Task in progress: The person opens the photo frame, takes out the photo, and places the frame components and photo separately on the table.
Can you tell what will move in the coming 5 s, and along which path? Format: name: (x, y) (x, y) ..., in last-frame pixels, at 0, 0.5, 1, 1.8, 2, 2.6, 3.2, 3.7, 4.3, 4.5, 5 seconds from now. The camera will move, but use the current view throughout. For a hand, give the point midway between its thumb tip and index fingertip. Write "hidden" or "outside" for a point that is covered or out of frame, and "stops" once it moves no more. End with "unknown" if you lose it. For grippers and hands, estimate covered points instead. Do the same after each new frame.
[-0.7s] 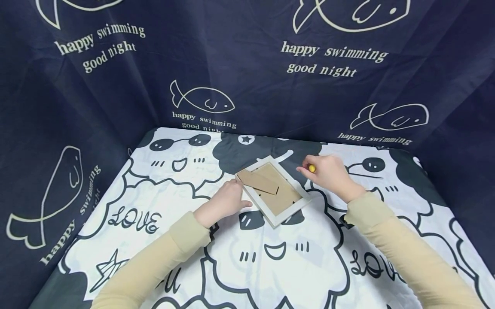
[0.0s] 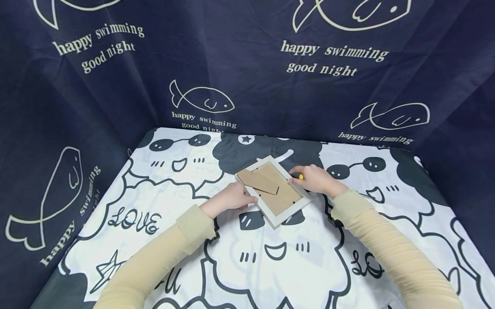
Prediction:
yellow and black screwdriver: (316, 180) (317, 182) (315, 182) (313, 187) (314, 188) (312, 193) (311, 195) (311, 195) (319, 182) (317, 176) (311, 170)
left hand: (256, 205) (257, 203) (257, 204) (256, 198) (255, 196) (254, 189) (255, 184) (255, 185) (250, 194) (251, 196) (252, 210)
right hand: (294, 177) (294, 179) (294, 180) (298, 182) (299, 183) (299, 187) (298, 190) (297, 193) (303, 177) (302, 171) (298, 165)

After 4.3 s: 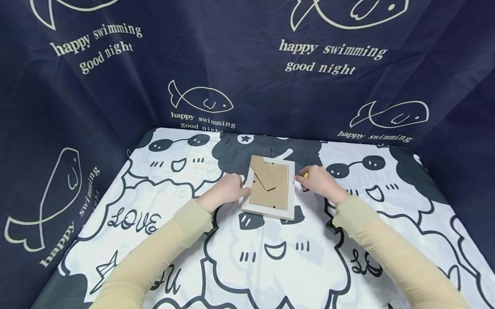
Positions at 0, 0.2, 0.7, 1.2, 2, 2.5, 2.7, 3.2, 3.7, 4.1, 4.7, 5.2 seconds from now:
yellow and black screwdriver: (318, 181) (316, 176) (310, 169) (309, 167) (311, 166) (314, 170) (316, 171) (320, 174) (325, 178) (326, 183) stops
left hand: (249, 193) (251, 196) (252, 210) (251, 208) (250, 205) (249, 202) (247, 202) (245, 195) (244, 185) (245, 184) (246, 181) (244, 179)
right hand: (303, 176) (302, 170) (298, 164) (297, 164) (298, 166) (303, 169) (305, 171) (309, 175) (311, 179) (312, 185) stops

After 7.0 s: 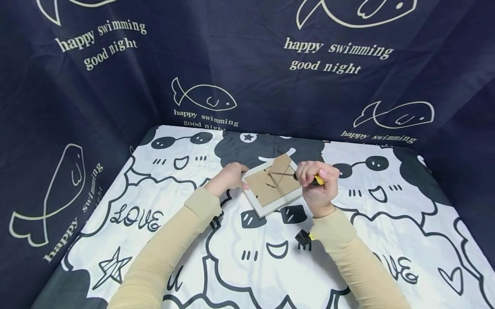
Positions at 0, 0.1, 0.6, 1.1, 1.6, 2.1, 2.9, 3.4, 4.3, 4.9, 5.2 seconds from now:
yellow and black screwdriver: (303, 177) (302, 178) (298, 186) (301, 193) (297, 186) (288, 163) (293, 165) (297, 184) (298, 184) (297, 184) (295, 176)
right hand: (322, 177) (321, 179) (314, 192) (314, 203) (311, 191) (300, 158) (309, 158) (313, 188) (315, 189) (314, 189) (311, 176)

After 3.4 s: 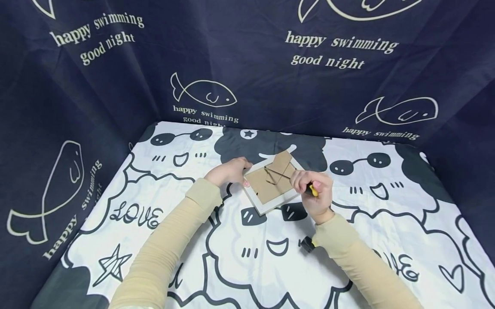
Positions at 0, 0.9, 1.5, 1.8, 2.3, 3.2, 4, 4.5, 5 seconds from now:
yellow and black screwdriver: (298, 182) (299, 182) (298, 183) (296, 174) (295, 157) (285, 132) (275, 122) (273, 138) (282, 157)
right hand: (315, 186) (316, 187) (315, 187) (313, 174) (312, 148) (298, 109) (281, 100) (280, 120) (291, 148)

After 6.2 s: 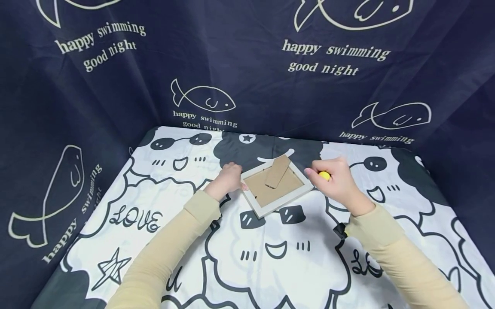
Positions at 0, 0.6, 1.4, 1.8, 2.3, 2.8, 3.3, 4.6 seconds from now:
yellow and black screwdriver: (332, 179) (330, 183) (326, 185) (327, 184) (327, 183) (326, 182) (326, 183) (323, 191)
left hand: (249, 180) (248, 181) (248, 181) (248, 182) (249, 183) (248, 182) (248, 177) (253, 163)
right hand: (318, 176) (314, 178) (310, 179) (310, 181) (309, 181) (310, 181) (312, 184) (310, 196)

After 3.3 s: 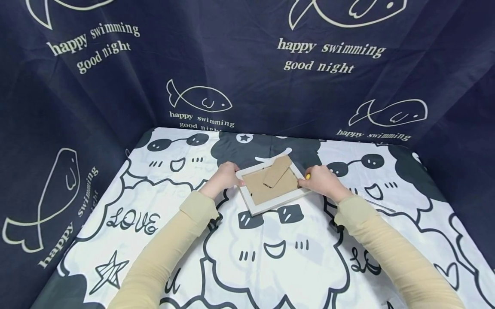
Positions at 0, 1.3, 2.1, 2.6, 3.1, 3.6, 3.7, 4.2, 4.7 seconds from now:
yellow and black screwdriver: (323, 182) (321, 190) (322, 189) (323, 179) (324, 170) (319, 167) stops
left hand: (246, 177) (251, 163) (251, 163) (243, 163) (244, 187) (247, 196) stops
right hand: (310, 182) (308, 195) (307, 194) (310, 178) (310, 165) (304, 164) stops

